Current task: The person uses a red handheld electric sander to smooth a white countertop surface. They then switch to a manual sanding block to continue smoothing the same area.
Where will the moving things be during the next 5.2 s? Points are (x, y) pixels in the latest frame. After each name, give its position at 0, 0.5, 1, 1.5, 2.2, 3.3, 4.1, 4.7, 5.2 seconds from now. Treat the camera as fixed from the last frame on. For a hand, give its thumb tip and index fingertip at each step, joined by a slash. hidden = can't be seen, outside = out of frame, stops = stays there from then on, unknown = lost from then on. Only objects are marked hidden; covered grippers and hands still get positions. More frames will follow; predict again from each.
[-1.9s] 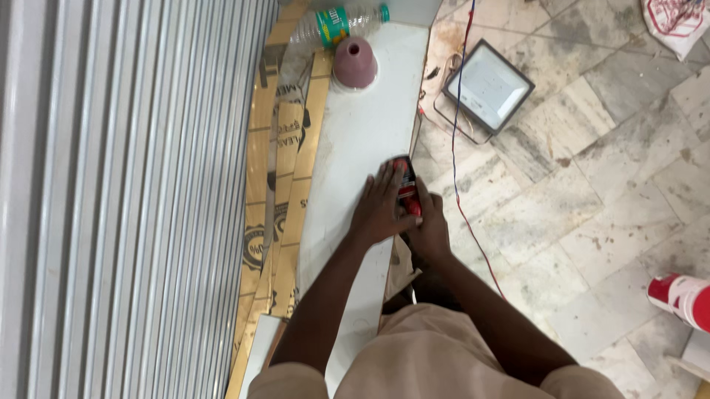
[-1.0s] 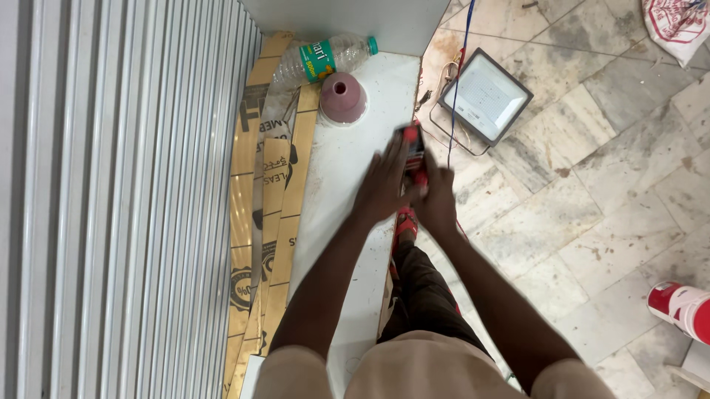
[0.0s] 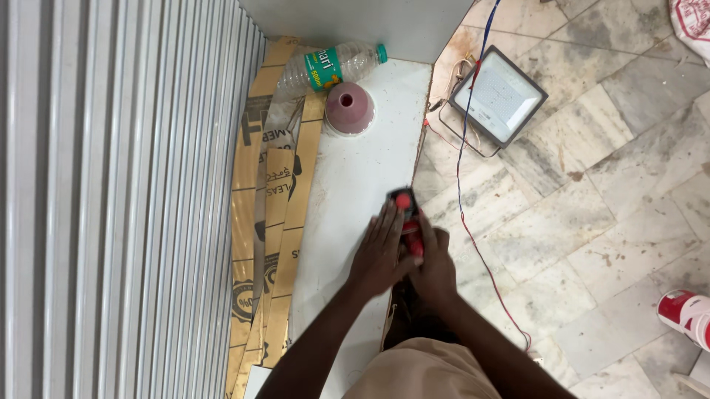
red and black hand plane: (409, 225) (420, 149) (432, 118) (404, 235) (406, 241) (420, 122) (424, 151) (413, 201) (420, 158)
left hand: (422, 256)/(397, 204) (432, 180)/(409, 133) (439, 147)/(417, 99) (416, 269)/(390, 223) (417, 273)/(394, 228) (430, 150)/(407, 107) (431, 181)/(411, 135) (424, 230)/(400, 186) (432, 189)/(409, 140)
right hand: (405, 249)/(426, 211) (417, 176)/(436, 141) (426, 143)/(447, 107) (402, 265)/(419, 226) (404, 267)/(423, 229) (418, 146)/(435, 111) (415, 175)/(440, 143) (409, 224)/(428, 188) (418, 185)/(437, 146)

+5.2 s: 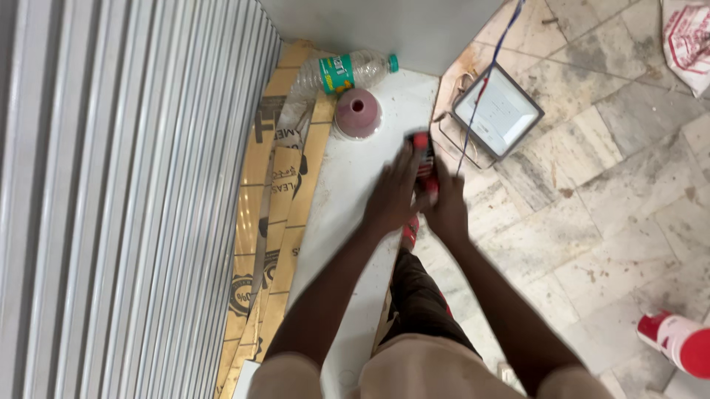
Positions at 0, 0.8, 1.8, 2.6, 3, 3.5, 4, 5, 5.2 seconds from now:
red and black hand plane: (425, 167) (429, 146) (415, 209) (413, 193) (422, 179) (448, 211) outside outside outside
left hand: (434, 199)/(415, 149) (437, 176)/(419, 132) (421, 237)/(406, 194) (419, 224)/(403, 179) (425, 210)/(409, 166) (420, 220)/(411, 192) outside outside outside
right hand: (421, 194)/(442, 157) (427, 174)/(446, 137) (407, 239)/(432, 201) (410, 219)/(428, 183) (417, 203)/(436, 168) (470, 221)/(457, 196) outside outside outside

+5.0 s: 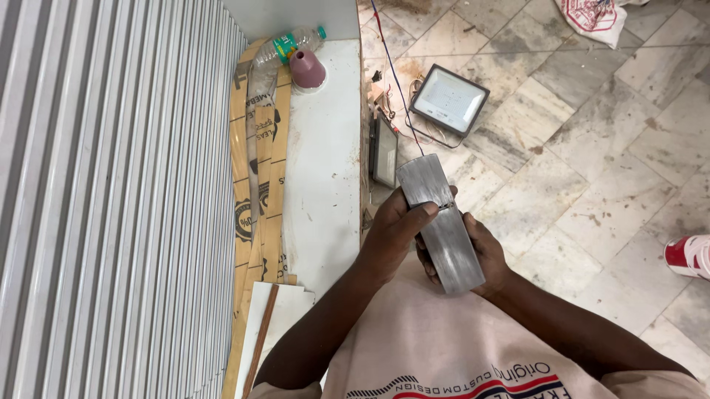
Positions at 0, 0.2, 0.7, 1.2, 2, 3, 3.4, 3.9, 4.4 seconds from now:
red and black hand plane: (442, 224) (439, 223) (435, 219) (435, 218) (443, 212) (437, 202) (437, 180) (431, 175) (426, 172)
left hand: (433, 207)/(443, 185) (433, 205)/(435, 176) (432, 209)/(429, 173) (399, 181)/(431, 176) (417, 199)/(434, 188) (426, 181)/(442, 169) (435, 206)/(410, 155) (424, 206)/(416, 160) (428, 210)/(394, 161)
right hand: (475, 212)/(425, 226) (472, 212)/(424, 226) (468, 209)/(422, 223) (465, 207)/(423, 215) (477, 199)/(426, 216) (457, 225)/(438, 184) (443, 221)/(442, 189) (433, 220)/(434, 185) (433, 219)/(437, 181)

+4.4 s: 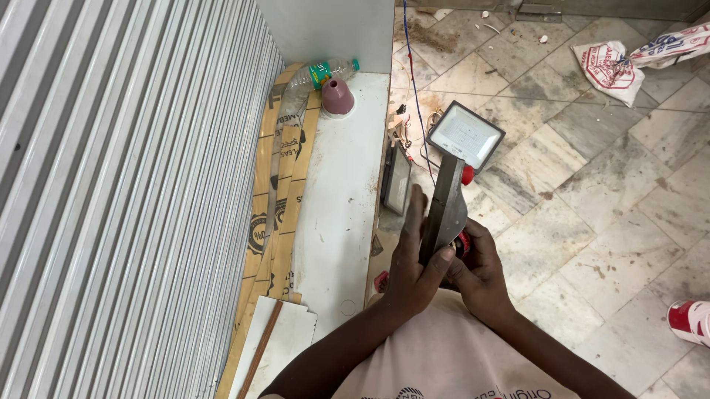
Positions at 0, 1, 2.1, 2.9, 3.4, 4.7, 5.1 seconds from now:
red and black hand plane: (446, 211) (443, 209) (373, 143) (373, 160) (373, 142) (381, 128) (378, 143)
left hand: (445, 249)/(417, 196) (444, 245)/(427, 201) (369, 155)/(359, 132) (381, 171)/(360, 146) (381, 155)/(362, 132) (388, 138)/(370, 116) (386, 157)/(368, 133)
right hand: (448, 257)/(455, 220) (445, 254)/(451, 219) (371, 167)/(374, 148) (371, 178)/(383, 153) (374, 161)/(384, 137) (382, 148)/(391, 123) (378, 161)/(388, 133)

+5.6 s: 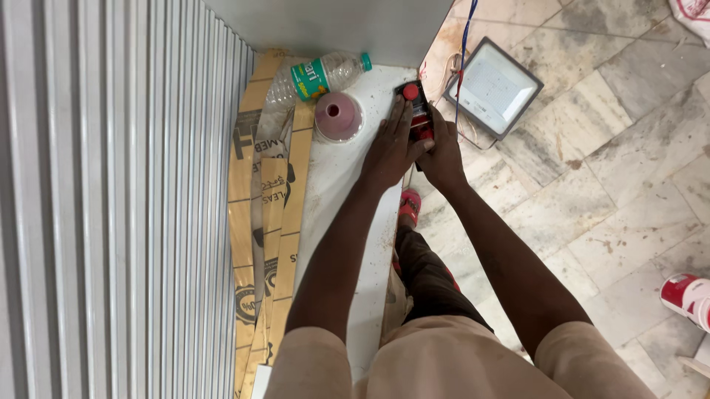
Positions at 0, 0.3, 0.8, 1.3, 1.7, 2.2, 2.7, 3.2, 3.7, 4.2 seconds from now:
red and black hand plane: (419, 120) (412, 147) (415, 114) (419, 119) (412, 174) (413, 123) (411, 177) (399, 229) (405, 151) (414, 132)
left hand: (431, 140)/(404, 99) (423, 173)/(399, 128) (426, 138)/(398, 98) (428, 144)/(404, 104) (422, 200)/(399, 156) (423, 147)/(402, 106) (418, 205)/(397, 164) (409, 256)/(386, 215) (416, 176)/(390, 133) (421, 158)/(400, 116)
right hand: (417, 145)/(435, 104) (412, 174)/(426, 135) (414, 143)/(430, 103) (415, 147)/(427, 109) (410, 199)/(423, 159) (409, 148)/(426, 110) (408, 200)/(424, 164) (399, 249)/(413, 212) (405, 175)/(414, 139) (417, 159)/(427, 122)

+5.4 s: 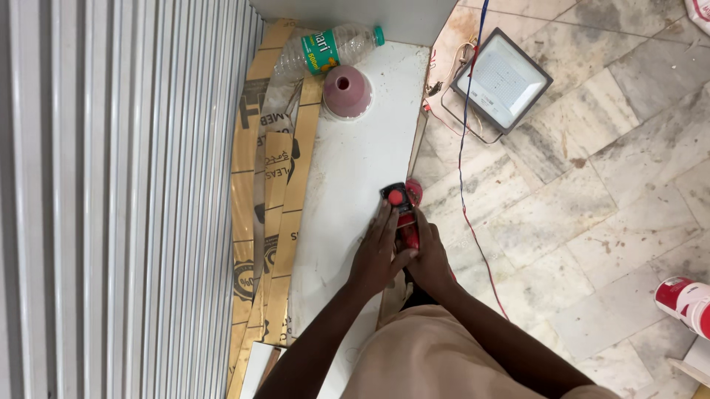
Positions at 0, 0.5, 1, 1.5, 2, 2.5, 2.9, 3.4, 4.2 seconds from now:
red and black hand plane: (405, 221) (430, 108) (427, 124) (415, 184) (454, 138) (456, 203) (413, 200) (427, 122) (421, 186)
left hand: (415, 247)/(393, 205) (437, 137)/(418, 91) (435, 149)/(415, 103) (425, 213)/(404, 169) (416, 176)/(407, 138) (409, 206)/(409, 171) (427, 238)/(399, 185) (434, 150)/(411, 106) (435, 207)/(405, 160)
right hand: (404, 244)/(419, 207) (424, 136)/(442, 99) (426, 153)/(440, 112) (414, 208)/(432, 171) (441, 162)/(466, 125) (447, 220)/(469, 188) (408, 224)/(429, 188) (427, 150)/(442, 113) (420, 201)/(435, 163)

